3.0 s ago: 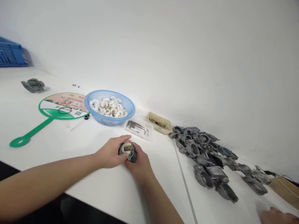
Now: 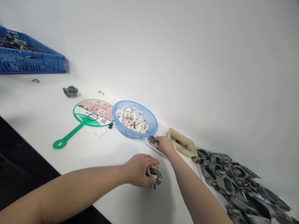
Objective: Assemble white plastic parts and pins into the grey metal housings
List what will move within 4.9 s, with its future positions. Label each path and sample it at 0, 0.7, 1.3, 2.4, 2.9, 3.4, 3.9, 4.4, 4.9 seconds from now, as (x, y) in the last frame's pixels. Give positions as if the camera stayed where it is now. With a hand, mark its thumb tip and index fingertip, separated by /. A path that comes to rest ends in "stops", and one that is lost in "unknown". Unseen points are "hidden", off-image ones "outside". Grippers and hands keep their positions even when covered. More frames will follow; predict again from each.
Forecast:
small metal pin: hidden hidden (158, 187) (155, 181) hidden hidden hidden hidden hidden
right hand: (159, 143)/(155, 141) (163, 141)/(160, 140) (159, 189)/(160, 189) (156, 181)/(157, 183) (156, 181)/(158, 181) (157, 180)/(159, 181) (157, 181)/(159, 181) (156, 182)/(157, 183) (155, 182)/(156, 184)

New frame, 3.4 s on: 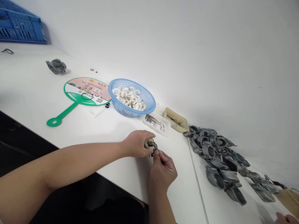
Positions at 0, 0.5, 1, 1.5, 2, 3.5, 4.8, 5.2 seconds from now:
right hand: (156, 150)/(157, 151) (156, 150)/(157, 151) (155, 151)/(156, 152) (154, 151)/(155, 153) (155, 151)/(155, 154) (157, 154)/(153, 156) (157, 151)/(156, 156) (155, 152)/(155, 144)

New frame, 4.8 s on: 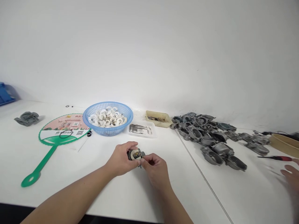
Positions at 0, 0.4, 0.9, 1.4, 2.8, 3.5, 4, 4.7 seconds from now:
grey metal housing with white insert: (136, 155) (135, 156) (135, 154) (135, 154) (136, 154) (132, 156) (133, 162) (133, 156)
right hand: (142, 156)/(144, 161) (140, 157)/(138, 150) (140, 155)/(138, 149) (140, 155)/(139, 148) (140, 155)/(140, 141) (138, 156)/(138, 144) stops

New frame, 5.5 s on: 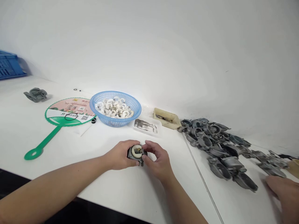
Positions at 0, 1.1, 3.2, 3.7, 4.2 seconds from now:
grey metal housing: (36, 95) (36, 95) (34, 82) (42, 83) (87, 133)
left hand: (138, 163)/(143, 147) (134, 168)/(137, 135) (44, 87)/(25, 78) (50, 92)/(43, 86) (88, 139)/(88, 129)
right hand: (144, 155)/(145, 142) (141, 162)/(142, 140) unknown

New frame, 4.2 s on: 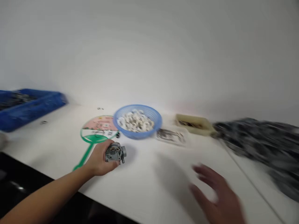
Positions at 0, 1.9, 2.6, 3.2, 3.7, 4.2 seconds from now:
grey metal housing: (115, 153) (170, 181) (166, 173) (170, 180) stops
right hand: (184, 181)/(188, 161) (167, 193)/(167, 166) (168, 190)/(168, 164) (168, 191)/(168, 165) stops

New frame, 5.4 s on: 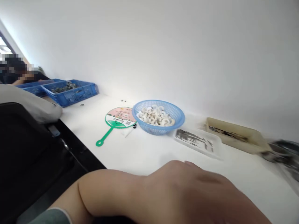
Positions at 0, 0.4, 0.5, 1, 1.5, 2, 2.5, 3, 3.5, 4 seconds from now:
grey metal housing: hidden (183, 176) (179, 177) (183, 180) (188, 184) (188, 185) (187, 182) stops
white plastic ring part: hidden (179, 162) (175, 166) (180, 168) (181, 172) (182, 176) (182, 180) (183, 176) stops
left hand: (205, 195)/(219, 193) (176, 159)/(179, 155) (175, 161)/(178, 157) (177, 162)/(181, 155) (183, 177)/(203, 175) (182, 175)/(199, 177) (185, 183)/(194, 186) (185, 186)/(186, 164) (183, 186)/(188, 165) (186, 189)/(189, 162)

